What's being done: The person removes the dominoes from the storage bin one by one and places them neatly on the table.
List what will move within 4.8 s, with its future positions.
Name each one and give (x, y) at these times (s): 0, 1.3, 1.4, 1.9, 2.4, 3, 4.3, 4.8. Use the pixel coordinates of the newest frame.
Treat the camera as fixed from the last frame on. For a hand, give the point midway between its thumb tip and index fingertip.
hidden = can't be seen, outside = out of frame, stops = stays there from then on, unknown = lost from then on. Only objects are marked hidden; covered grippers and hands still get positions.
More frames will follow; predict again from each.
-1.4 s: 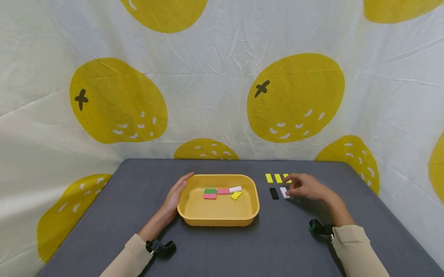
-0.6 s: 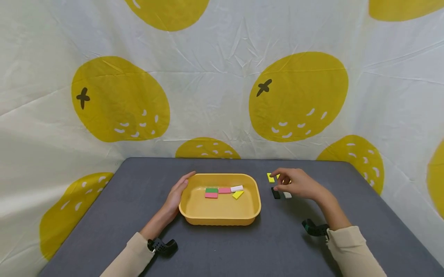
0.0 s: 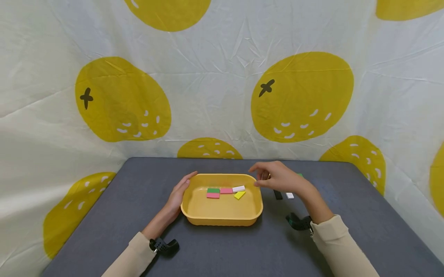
right hand: (257, 181) (219, 195) (220, 196) (220, 201) stops

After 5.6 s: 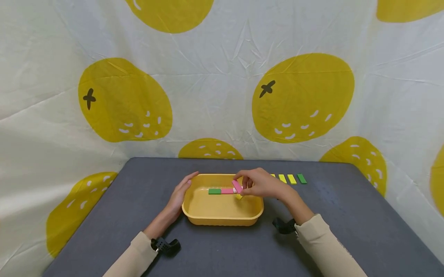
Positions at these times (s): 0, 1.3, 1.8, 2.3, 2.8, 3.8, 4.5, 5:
pink domino: (237, 186) (277, 183) (289, 181) (298, 186) (300, 190) stops
right hand: (241, 190) (282, 185) (293, 185) (303, 187) (305, 191) stops

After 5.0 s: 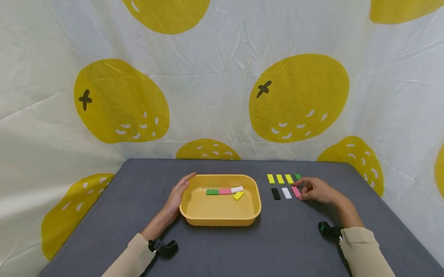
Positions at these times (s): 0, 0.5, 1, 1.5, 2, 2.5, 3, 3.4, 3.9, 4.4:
right hand: (302, 192) (304, 192) (302, 185) (284, 182) (254, 184) (242, 189) (240, 192) (239, 197) stops

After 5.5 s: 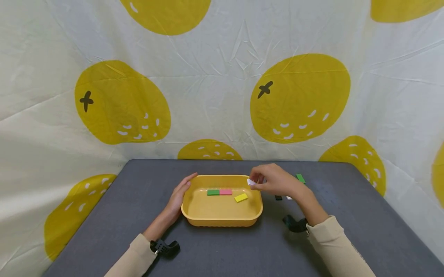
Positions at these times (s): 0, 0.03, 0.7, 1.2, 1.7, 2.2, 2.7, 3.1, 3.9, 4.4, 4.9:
white domino: (251, 182) (253, 182) (286, 179) (297, 179) (305, 181) (310, 185) (309, 189) stops
right hand: (255, 188) (257, 188) (288, 180) (300, 182) (308, 184) (313, 187) (313, 193) stops

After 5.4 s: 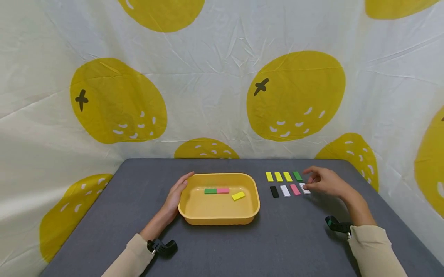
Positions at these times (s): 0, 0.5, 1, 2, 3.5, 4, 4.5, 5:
yellow domino: (238, 195) (238, 195) (238, 195) (238, 195) (233, 196) (228, 192) (229, 185) (231, 183)
right hand: (308, 182) (302, 179) (287, 181) (240, 189) (238, 197) (234, 195) (231, 185) (236, 185)

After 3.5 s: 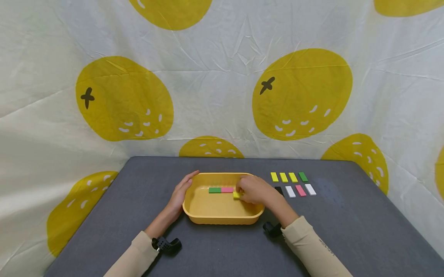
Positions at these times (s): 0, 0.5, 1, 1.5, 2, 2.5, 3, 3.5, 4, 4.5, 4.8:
yellow domino: (237, 195) (233, 191) (234, 185) (236, 182) (239, 180) (246, 177) (261, 176) (283, 176) (289, 189) (286, 201) (286, 206)
right hand: (243, 197) (239, 195) (236, 185) (240, 185) (242, 183) (248, 181) (264, 180) (286, 180) (293, 193) (292, 205) (291, 211)

